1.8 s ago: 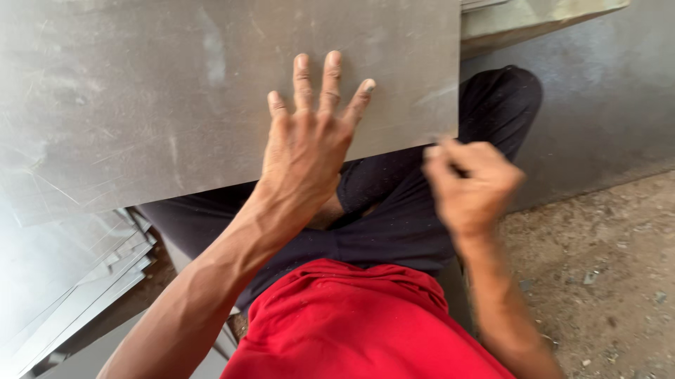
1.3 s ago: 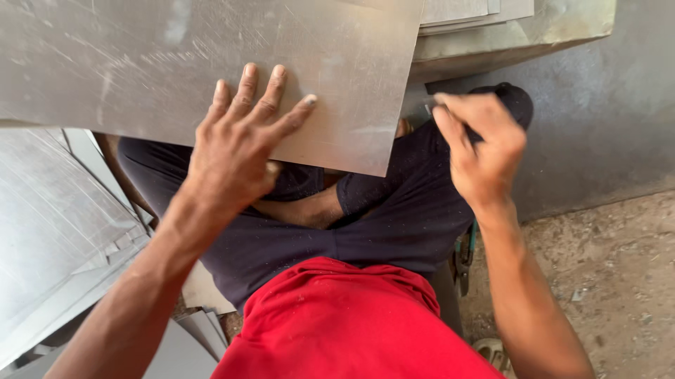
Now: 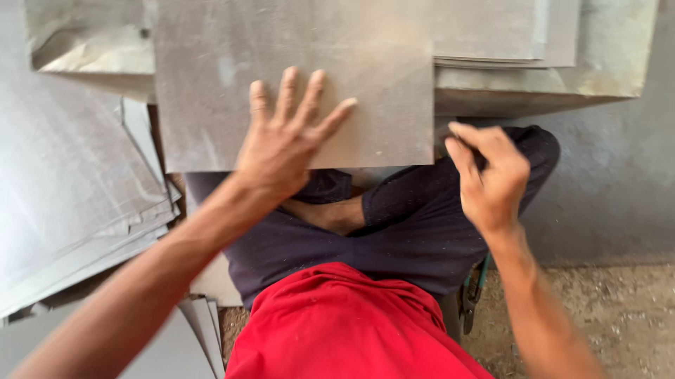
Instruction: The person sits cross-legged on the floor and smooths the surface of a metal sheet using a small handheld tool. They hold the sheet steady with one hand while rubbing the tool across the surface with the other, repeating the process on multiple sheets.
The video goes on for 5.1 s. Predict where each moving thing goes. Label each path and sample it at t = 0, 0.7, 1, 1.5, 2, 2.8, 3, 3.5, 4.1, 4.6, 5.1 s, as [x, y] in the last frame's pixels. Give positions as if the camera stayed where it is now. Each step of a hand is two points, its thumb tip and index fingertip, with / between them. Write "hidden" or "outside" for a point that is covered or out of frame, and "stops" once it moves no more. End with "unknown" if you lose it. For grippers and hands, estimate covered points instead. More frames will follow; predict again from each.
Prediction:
small dark sandpaper piece: [454, 135] [398, 76] [384, 227] [363, 155] [460, 158] [400, 89] [379, 163] [400, 251] [396, 188] [281, 191] [459, 234]
metal sheet with pale smudge: [295, 47] [274, 91] [295, 85] [303, 92] [307, 92] [255, 84] [244, 72] [270, 59] [251, 36] [9, 124] [9, 124]
metal sheet with round white spot: [485, 23] [485, 23] [485, 23] [485, 23] [485, 23] [485, 23] [485, 23] [485, 23] [485, 23] [485, 23] outside
left hand: [316, 163]/[351, 93] [290, 167]/[331, 129] [322, 157]/[370, 109] [346, 161]/[384, 108] [334, 159]/[378, 110] [270, 160]/[316, 128] [266, 156]/[313, 115] [282, 164]/[328, 124] [219, 194]/[230, 205] [262, 219]/[261, 212] [390, 92]/[393, 27]
right hand: [454, 141]/[461, 128] [406, 83]/[402, 90] [404, 238]/[398, 238] [373, 155]/[382, 155] [463, 166]/[467, 155] [410, 95]/[407, 90] [398, 143]/[383, 140] [390, 242]/[378, 238] [368, 184]/[376, 185] [267, 202]/[263, 190] [449, 231]/[436, 219]

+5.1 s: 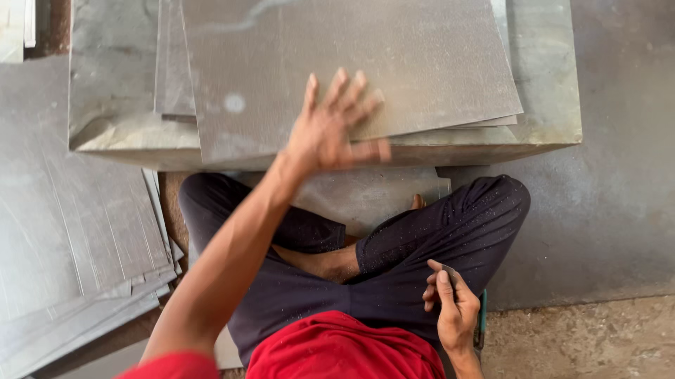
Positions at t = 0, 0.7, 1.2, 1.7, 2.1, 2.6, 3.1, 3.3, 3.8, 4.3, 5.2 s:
small dark sandpaper piece: [450, 275] [432, 244] [418, 254] [471, 207] [420, 176] [405, 263] [454, 189] [401, 186] [466, 205] [441, 198] [394, 262]
metal sheet with round white spot: [348, 47] [358, 68] [358, 64] [286, 131] [272, 127] [270, 122] [304, 123] [311, 121] [319, 128] [291, 109] [272, 100]
left hand: [373, 152]/[371, 101] [378, 155]/[386, 113] [289, 142]/[323, 119] [324, 248]/[370, 184] [324, 234]/[379, 183] [339, 219]/[383, 170] [352, 200]/[400, 159] [356, 201]/[402, 157] [357, 200]/[406, 161] [302, 191]/[360, 158] [330, 199]/[366, 169]
right hand: [440, 273]/[427, 262] [431, 240]/[420, 232] [423, 245]/[415, 236] [471, 211]/[479, 194] [434, 180]/[425, 185] [413, 236]/[410, 234] [441, 186]/[445, 181] [429, 185]/[431, 185] [458, 206]/[462, 202] [450, 208]/[454, 199] [414, 243]/[408, 238]

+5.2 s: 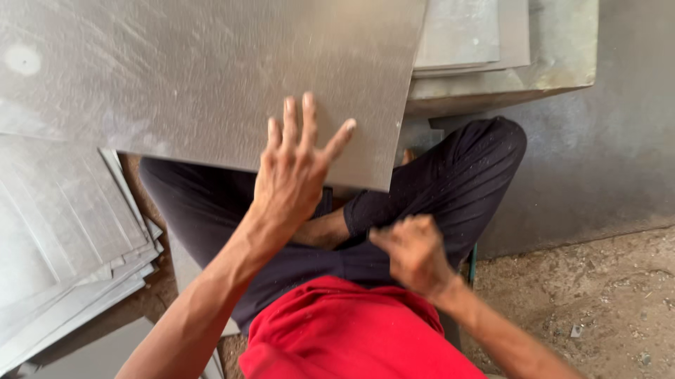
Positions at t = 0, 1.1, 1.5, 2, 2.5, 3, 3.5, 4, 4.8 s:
small dark sandpaper piece: [380, 234] [347, 125] [375, 218] [355, 168] [426, 170] [342, 197] [392, 142] [371, 134] [358, 127]
metal sheet with round white spot: [211, 53] [214, 81] [262, 94] [256, 97] [270, 106] [274, 104] [226, 102] [228, 105] [217, 95]
left hand: [304, 168]/[343, 132] [262, 191]/[296, 150] [299, 185]/[342, 137] [304, 178]/[349, 130] [308, 179]/[350, 134] [314, 182]/[347, 135] [265, 189]/[314, 145] [300, 187]/[335, 138] [291, 172]/[325, 146]
right hand: [400, 211]/[394, 207] [369, 129]/[357, 132] [394, 227]/[391, 227] [376, 164]/[380, 165] [427, 178]/[431, 163] [356, 185]/[359, 187] [402, 158]/[402, 149] [380, 138]/[366, 131] [369, 136]/[369, 127]

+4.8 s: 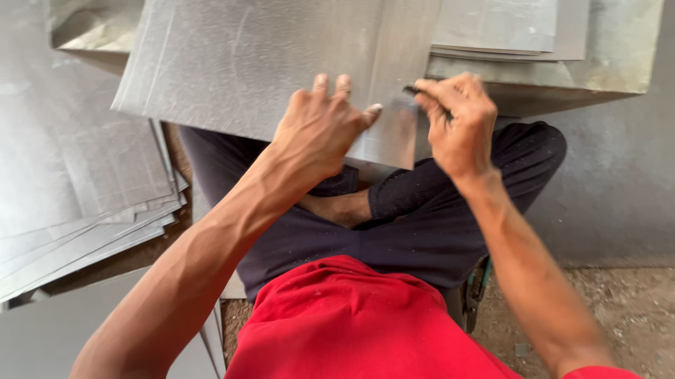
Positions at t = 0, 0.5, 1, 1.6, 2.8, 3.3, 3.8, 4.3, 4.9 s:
small dark sandpaper piece: [411, 91] [416, 191] [412, 225] [483, 117] [461, 120] [501, 142] [487, 162] [451, 126] [460, 79]
metal sheet with round white spot: [285, 37] [275, 43] [328, 22] [292, 43] [337, 42] [327, 49] [305, 23] [285, 34] [283, 23]
left hand: [337, 126]/[375, 107] [273, 162]/[337, 139] [354, 105]/[393, 55] [336, 146]/[391, 112] [382, 131]/[435, 84] [377, 132]/[426, 87] [332, 113]/[398, 80] [346, 131]/[389, 93] [348, 124]/[390, 86]
right hand: [421, 101]/[422, 92] [426, 203]/[426, 199] [417, 221]/[421, 211] [485, 123]/[492, 115] [480, 116]/[479, 119] [503, 148]/[507, 143] [496, 145]/[501, 138] [458, 105]/[451, 106] [490, 88]/[472, 99]

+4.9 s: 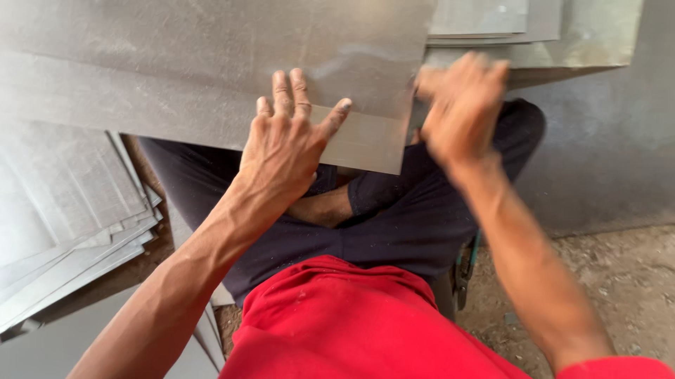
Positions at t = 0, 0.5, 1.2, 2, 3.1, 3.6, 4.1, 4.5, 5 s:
small dark sandpaper piece: [419, 84] [499, 180] [358, 143] [434, 138] [353, 188] [371, 135] [323, 151] [320, 137] [315, 118]
metal sheet with round white spot: [216, 42] [253, 69] [188, 112] [253, 82] [262, 102] [176, 123] [163, 130] [176, 126] [187, 122]
left hand: [306, 141]/[345, 98] [208, 195]/[261, 163] [231, 198]/[278, 151] [297, 180]/[336, 117] [324, 176]/[359, 117] [217, 176]/[268, 134] [246, 168]/[280, 127] [249, 166]/[287, 120] [261, 153]/[300, 114]
right hand: [449, 92]/[433, 105] [494, 166]/[482, 151] [365, 144]/[356, 146] [437, 149]/[443, 142] [374, 171]/[380, 170] [380, 150]/[382, 142] [320, 139]/[310, 138] [377, 200]/[370, 201] [326, 120]/[315, 121]

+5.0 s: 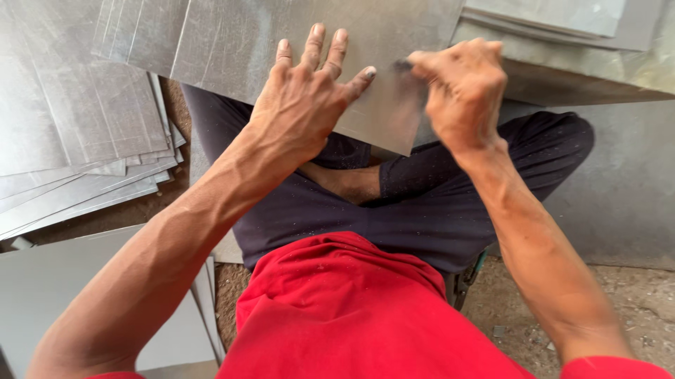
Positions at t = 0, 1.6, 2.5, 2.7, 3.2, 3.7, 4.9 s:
small dark sandpaper piece: [404, 65] [412, 162] [413, 201] [447, 202] [562, 169] [542, 110] [497, 159]
metal sheet with round white spot: [285, 32] outside [12, 26] stops
metal sheet with whitish streaks: [548, 15] [548, 15] outside outside outside outside outside
left hand: [324, 98]/[377, 63] [257, 148]/[257, 147] outside [429, 47]/outside [332, 105]/[386, 14] [354, 136]/[434, 87] [397, 124]/[467, 75]
right hand: [414, 69]/[403, 67] [374, 157]/[391, 165] [398, 204]/[399, 187] [440, 194]/[432, 180] [551, 169]/[557, 154] [550, 117]/[541, 98] [492, 174]/[496, 171]

